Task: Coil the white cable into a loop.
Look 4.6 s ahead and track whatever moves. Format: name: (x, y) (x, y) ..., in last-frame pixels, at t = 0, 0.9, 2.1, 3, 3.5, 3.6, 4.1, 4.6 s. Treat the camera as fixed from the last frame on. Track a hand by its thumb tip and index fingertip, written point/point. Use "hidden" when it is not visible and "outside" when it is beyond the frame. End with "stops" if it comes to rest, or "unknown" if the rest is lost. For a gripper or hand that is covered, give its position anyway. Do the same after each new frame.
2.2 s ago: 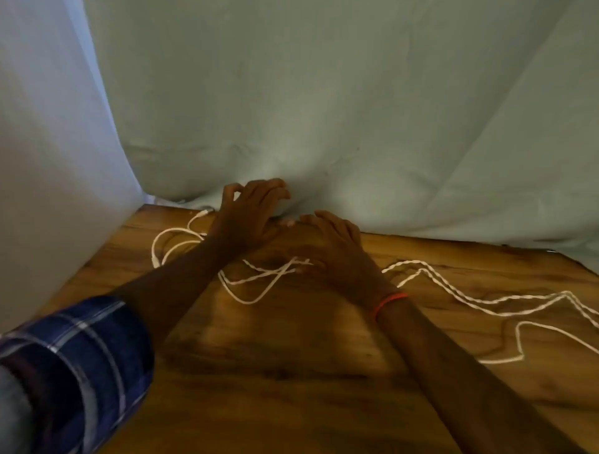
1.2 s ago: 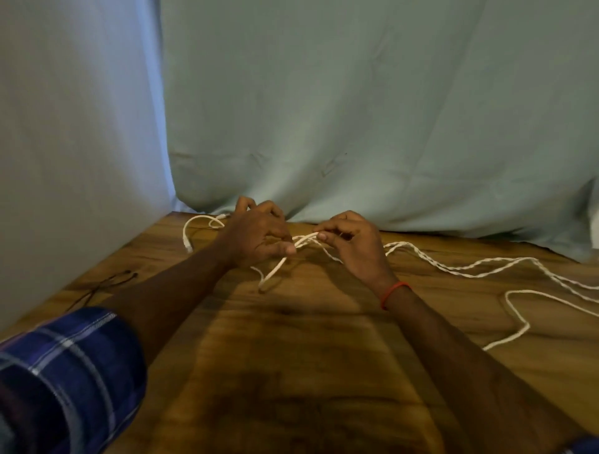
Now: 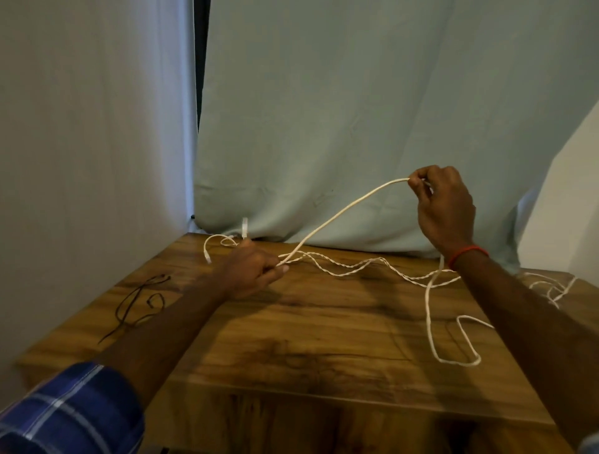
smooth white cable: (360, 199) (317, 249) (385, 264) (356, 246) (343, 247) (342, 249) (345, 221) (367, 272)
left hand: (287, 264)/(269, 278) (317, 217)/(326, 238) (367, 259)/(344, 275) (335, 218)/(333, 235) (334, 207)/(355, 220) (333, 207)/(340, 220) (358, 227)/(365, 242) (363, 233)/(355, 260)
right hand: (415, 177)/(417, 180) (337, 275)/(338, 266) (448, 278)/(437, 279) (398, 250)/(401, 252) (345, 281)/(360, 298) (351, 295)/(359, 301) (361, 268)/(360, 260) (378, 244)/(369, 234)

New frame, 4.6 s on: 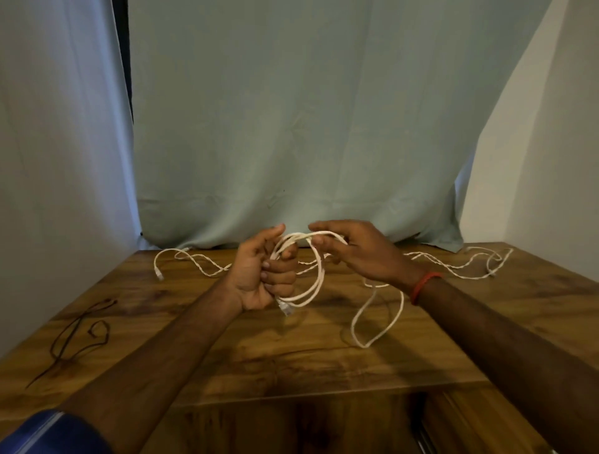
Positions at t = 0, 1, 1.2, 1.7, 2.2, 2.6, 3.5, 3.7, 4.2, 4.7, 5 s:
smooth white cable: (301, 268) (300, 258) (300, 259) (300, 260) (285, 242) (268, 243) (276, 236) (284, 239) (301, 258) (286, 255) (282, 253)
left hand: (294, 230)/(291, 258) (278, 222)/(277, 249) (279, 223)/(284, 241) (275, 229)/(282, 248) (239, 216)/(257, 229) (227, 218)/(245, 228) (270, 211)/(283, 218) (281, 216)/(294, 236) (291, 229)/(289, 254) (257, 216)/(262, 239) (247, 219)/(258, 238)
right hand: (312, 239)/(307, 230) (302, 226)/(312, 256) (310, 218)/(314, 252) (317, 228)/(311, 253) (307, 323)/(306, 317) (329, 318)/(328, 311) (287, 269)/(294, 282) (288, 238)/(294, 246) (347, 233)/(344, 225) (373, 261)/(375, 273) (368, 268)/(379, 273)

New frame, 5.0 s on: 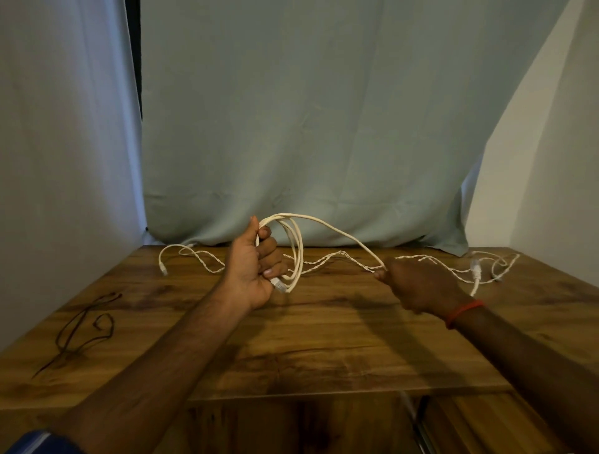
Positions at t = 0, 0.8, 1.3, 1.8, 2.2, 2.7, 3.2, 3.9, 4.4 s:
smooth white cable: (288, 251) (288, 254) (306, 264) (295, 255) (289, 262) (291, 256) (279, 259) (290, 258) (280, 257)
left hand: (255, 216)/(266, 235) (288, 221)/(301, 237) (299, 219)/(307, 246) (276, 216)/(281, 236) (268, 222)/(282, 238) (269, 237)/(286, 250) (253, 237)/(259, 258) (259, 228)/(279, 242) (254, 235)/(276, 251)
right hand: (373, 269)/(384, 274) (294, 285)/(287, 281) (300, 226)/(302, 212) (312, 234)/(307, 214) (307, 253)/(299, 244) (317, 249)/(307, 230) (303, 257)/(295, 239) (306, 280)/(307, 261) (291, 283)/(294, 273)

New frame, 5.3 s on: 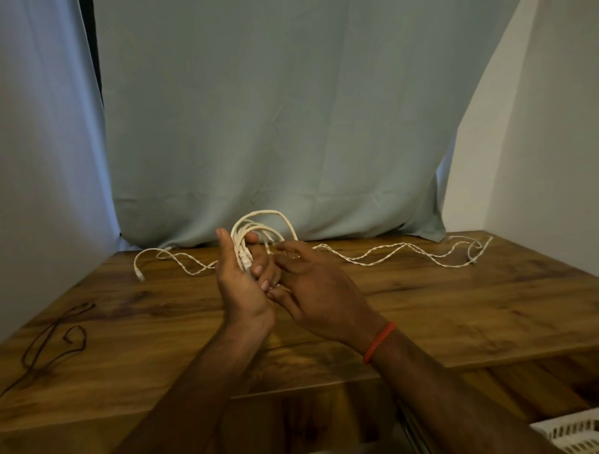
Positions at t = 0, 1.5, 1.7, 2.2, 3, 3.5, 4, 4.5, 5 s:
smooth white cable: (260, 243) (293, 281) (295, 281) (288, 282) (295, 298) (284, 292) (300, 290) (297, 298) (256, 314)
left hand: (226, 227)/(265, 240) (262, 257)/(298, 261) (276, 271)/(294, 272) (264, 258)/(273, 275) (276, 267)/(281, 290) (266, 267)/(278, 278) (293, 255)/(297, 273) (290, 272)/(292, 293) (245, 281)/(257, 292)
right hand: (269, 289)/(269, 277) (320, 254)/(308, 246) (325, 257)/(312, 247) (307, 268)/(296, 247) (300, 262)/(293, 260) (281, 272)/(282, 272) (296, 265)/(290, 239) (289, 273)/(294, 267) (251, 290)/(229, 273)

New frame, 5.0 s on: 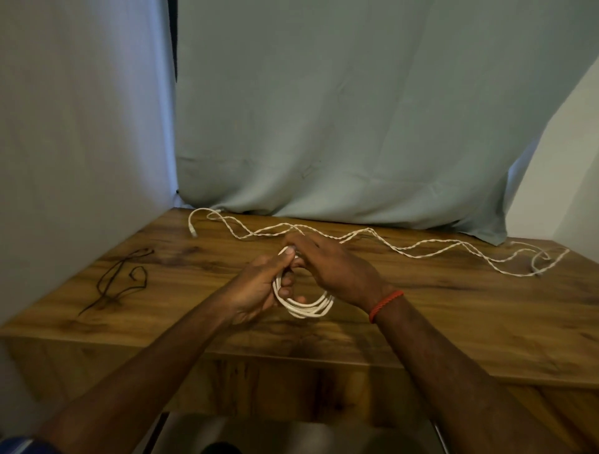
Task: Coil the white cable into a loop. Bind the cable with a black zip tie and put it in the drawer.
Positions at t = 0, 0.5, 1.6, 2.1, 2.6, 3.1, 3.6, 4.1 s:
smooth white cable: (302, 284) (248, 282) hidden hidden (228, 278) (227, 275) (228, 279) (220, 283)
black zip tie: (145, 278) (145, 278) hidden hidden (173, 267) (259, 275) (237, 272) (236, 257)
left hand: (296, 250)/(306, 263) (241, 253)/(251, 255) unknown
right hand: (299, 260)/(281, 240) (240, 258)/(232, 242) unknown

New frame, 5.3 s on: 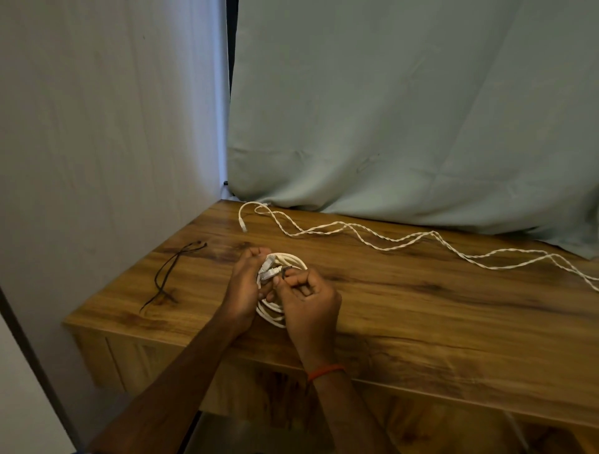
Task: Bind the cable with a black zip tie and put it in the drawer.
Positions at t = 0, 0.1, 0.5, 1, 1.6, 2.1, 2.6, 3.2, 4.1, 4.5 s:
smooth white cable: (279, 288) (280, 288) (278, 289) (274, 290) (276, 293) (277, 297) (291, 290) (300, 293) (426, 345) (477, 368)
black zip tie: (285, 271) (287, 270) (289, 270) (282, 275) (287, 247) (277, 255) (293, 246) (300, 250) (452, 318) (513, 342)
left hand: (266, 254)/(274, 257) (264, 255)/(274, 252) (262, 256)/(277, 253) (266, 255)/(269, 246) (270, 255)/(271, 248) (273, 255)/(277, 248) (285, 251)/(285, 246) (297, 254)/(300, 248) (438, 291)/(452, 298) (490, 310)/(507, 320)
right hand: (281, 280)/(286, 283) (285, 281)/(288, 282) (281, 283)/(286, 285) (272, 282)/(279, 277) (282, 258)/(288, 236) (275, 264)/(278, 246) (293, 255)/(301, 242) (303, 249)/(302, 238) (460, 307)/(451, 298) (518, 333)/(512, 325)

